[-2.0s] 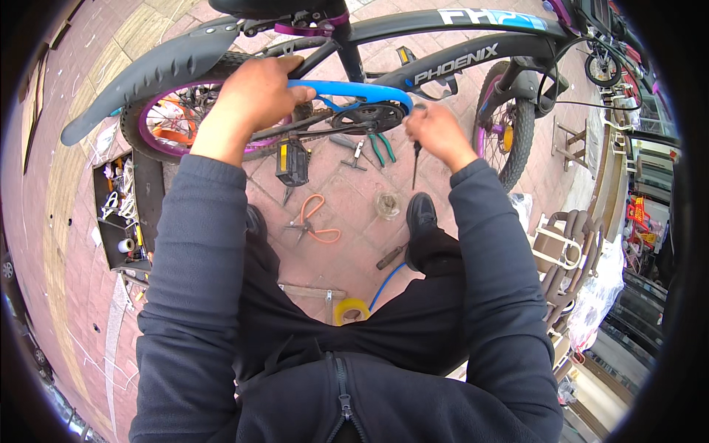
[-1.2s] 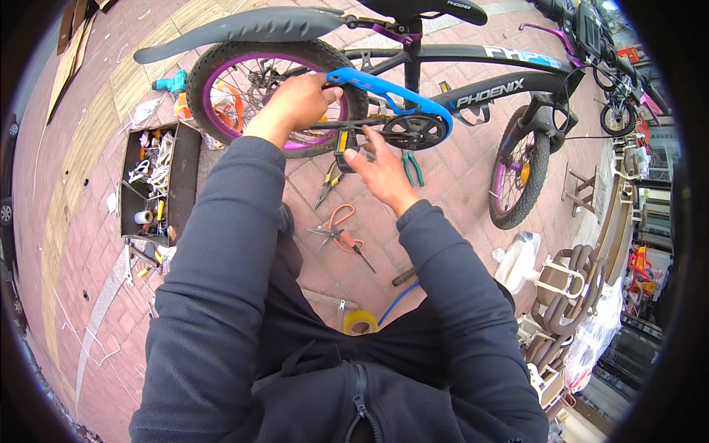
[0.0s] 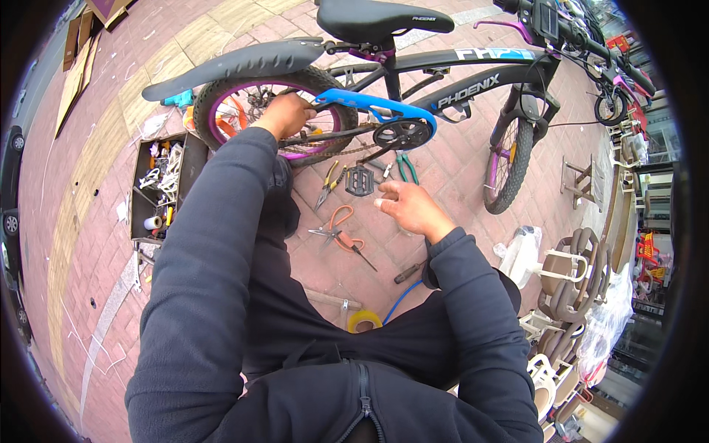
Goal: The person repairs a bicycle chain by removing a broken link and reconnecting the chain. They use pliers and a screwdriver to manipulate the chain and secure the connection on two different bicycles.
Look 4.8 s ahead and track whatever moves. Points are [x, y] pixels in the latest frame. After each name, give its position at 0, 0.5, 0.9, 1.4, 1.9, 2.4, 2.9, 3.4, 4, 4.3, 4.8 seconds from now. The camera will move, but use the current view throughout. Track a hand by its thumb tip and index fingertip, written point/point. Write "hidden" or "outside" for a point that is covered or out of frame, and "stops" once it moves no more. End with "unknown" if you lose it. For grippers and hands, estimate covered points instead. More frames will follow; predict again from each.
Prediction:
rusty bicycle chain: [332, 154] [332, 154] [332, 154] [332, 154] [332, 154] [320, 146] [306, 160] [300, 156] [297, 156] [306, 153] [317, 152]
black Phoenix bicycle with purple rims: [394, 94] [372, 82] [383, 84] [388, 86] [383, 92] [387, 97] stops
left hand: [314, 113]/[311, 110] [247, 179]/[245, 182] [272, 194]/[280, 177] [238, 199]/[243, 185] [243, 179]/[236, 175] [254, 142]/[258, 137] [278, 162]/[278, 154] [254, 156]/[254, 154] [259, 154]/[256, 150] [254, 149]/[252, 144] [253, 153]/[251, 148]
right hand: [379, 202]/[383, 188] [414, 50]/[427, 31] outside outside [382, 35]/[391, 18] [338, 193]/[336, 196] [330, 148]/[327, 148] [326, 151]/[322, 147] [325, 154]/[322, 149] [339, 149]/[334, 142] [360, 148]/[351, 142]

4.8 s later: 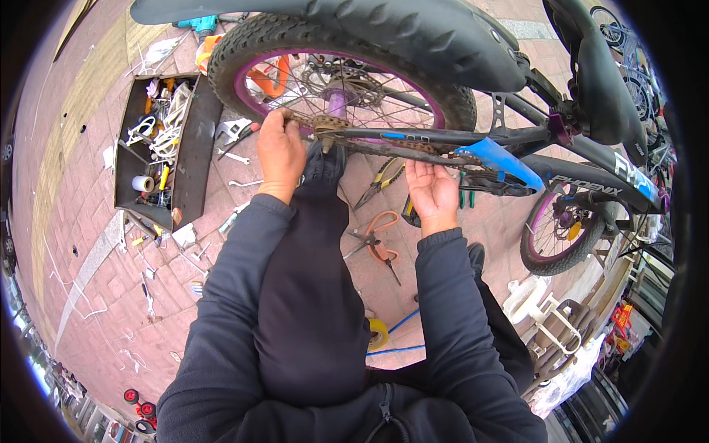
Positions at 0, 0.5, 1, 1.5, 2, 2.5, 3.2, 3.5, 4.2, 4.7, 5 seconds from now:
rusty bicycle chain: [382, 145] [379, 146] [381, 147] [376, 144] [364, 143] [353, 149] [349, 148] [353, 149] [423, 175] [425, 178] [433, 177]
left hand: [295, 125]/[294, 118] [292, 116]/[293, 111] [296, 118]/[298, 110] [300, 110]/[306, 113] [262, 108]/[274, 112] [246, 111]/[255, 121] [252, 109]/[259, 110] [263, 115]/[268, 114] [429, 195]/[437, 178] [429, 192]/[446, 184] [434, 191]/[446, 186]
right hand: [437, 158]/[429, 147] [430, 156]/[418, 146] [437, 158]/[429, 145] [452, 153]/[431, 138] [433, 147]/[422, 136] [416, 159]/[398, 150] [411, 170]/[403, 163] [429, 173]/[425, 168] [424, 180]/[418, 172] [433, 194]/[427, 183] [448, 197]/[447, 185]

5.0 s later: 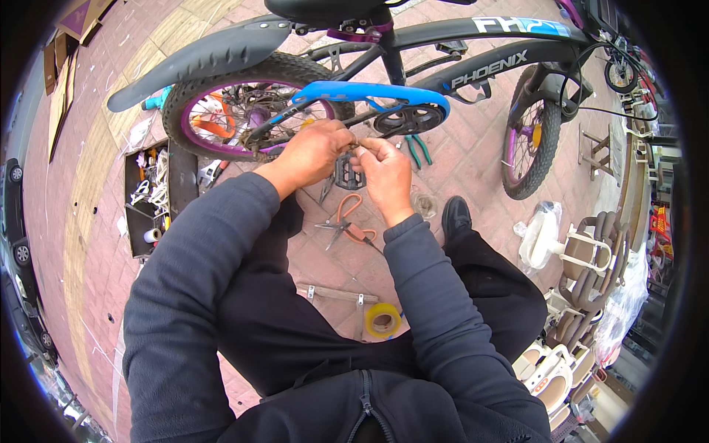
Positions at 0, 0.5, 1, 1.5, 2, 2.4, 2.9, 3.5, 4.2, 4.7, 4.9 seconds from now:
rusty bicycle chain: [354, 144] [358, 160] [356, 160] [358, 156] [355, 154] [355, 155] [351, 152] [355, 152] [353, 153] [354, 148] [353, 147]
left hand: [343, 150]/[351, 142] [344, 162]/[354, 157] [347, 163]/[353, 155] [349, 161]/[355, 153] [343, 157]/[349, 149] [344, 159]/[351, 149] [340, 156]/[345, 147] [349, 157]/[352, 149] [344, 159]/[348, 148] stops
right hand: [360, 150]/[359, 142] [361, 163]/[359, 161] [366, 165]/[362, 161] [366, 159]/[363, 157] [370, 155]/[368, 154] [365, 158]/[363, 155] [358, 157]/[355, 156] [363, 155]/[360, 153] [360, 154]/[353, 151] [368, 153]/[361, 146] [369, 152]/[362, 146]

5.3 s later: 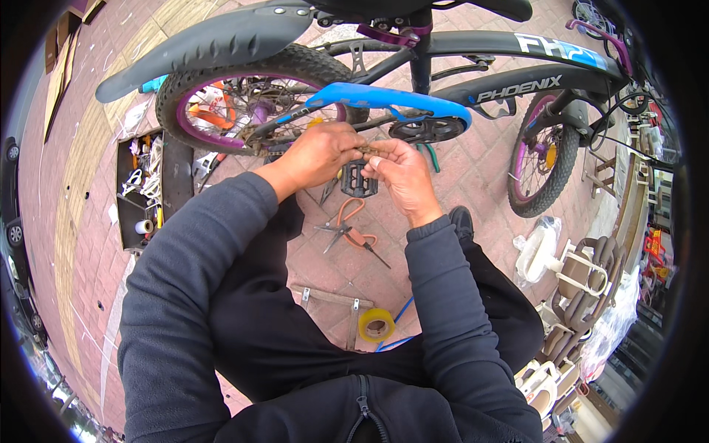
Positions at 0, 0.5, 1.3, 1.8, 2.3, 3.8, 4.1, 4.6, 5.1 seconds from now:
rusty bicycle chain: [368, 151] [367, 149] [366, 143] [317, 149] [329, 148] [343, 133] [351, 139] [345, 144] [328, 172]
left hand: [357, 156]/[364, 144] [358, 153]/[364, 142] [362, 154]/[366, 143] [252, 165]/[245, 175] [259, 148]/[257, 145] [331, 151]/[335, 134] [316, 149]/[323, 126] [320, 153]/[329, 139] [353, 147]/[348, 128]
right hand: [374, 157]/[370, 146] [373, 154]/[369, 144] [375, 150]/[375, 143] [389, 151]/[389, 147] [398, 148]/[395, 141] [348, 136]/[351, 130] [380, 138]/[380, 134] [368, 142]/[369, 139] [357, 137]/[353, 124]

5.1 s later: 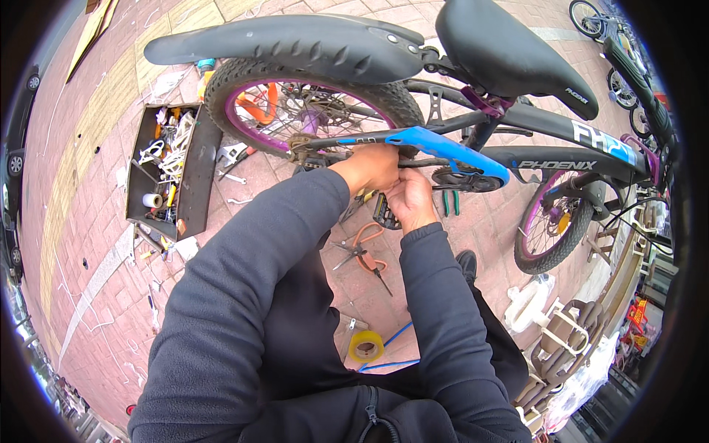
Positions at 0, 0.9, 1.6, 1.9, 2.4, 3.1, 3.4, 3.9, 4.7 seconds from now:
rusty bicycle chain: [360, 195] [430, 169] [372, 159] [382, 162] [407, 160] [408, 156] [420, 166] [453, 157] [462, 159]
left hand: [391, 176]/[389, 157] [414, 185]/[428, 167] [282, 147]/[277, 138] [278, 124]/[272, 112] [283, 131]/[283, 118] [262, 124]/[262, 115] [279, 149]/[276, 141] [437, 160]/[428, 158] [439, 148]/[442, 140]
right hand: [397, 168]/[395, 154] [441, 164]/[428, 161] [470, 166]/[458, 167] [515, 186]/[504, 179] [539, 210]/[531, 207] [539, 212]/[529, 208] [532, 209]/[524, 207] [529, 196]/[519, 192] [512, 188]/[503, 183]

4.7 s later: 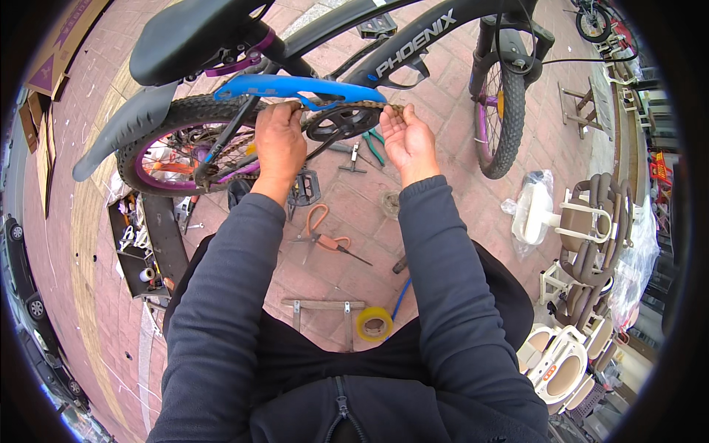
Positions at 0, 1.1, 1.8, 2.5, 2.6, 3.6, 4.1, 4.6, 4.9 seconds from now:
rusty bicycle chain: [332, 107] [297, 128] [268, 123] [296, 115] [287, 121] [288, 115] [274, 108] stops
left hand: [298, 114]/[296, 105] [231, 180]/[233, 178] [142, 176]/[146, 175] [157, 175]/[150, 174] [170, 178]/[163, 176] [154, 163]/[150, 160] [113, 181]/[113, 179] [110, 199]/[109, 197] [126, 207]/[125, 205]
right hand: [412, 102]/[400, 103] [434, 98]/[425, 99] [439, 98]/[429, 99] [434, 126]/[427, 124] [418, 141]/[413, 138] [392, 151]/[396, 153] [408, 116]/[412, 118] [409, 106]/[410, 104] [408, 107]/[410, 107]

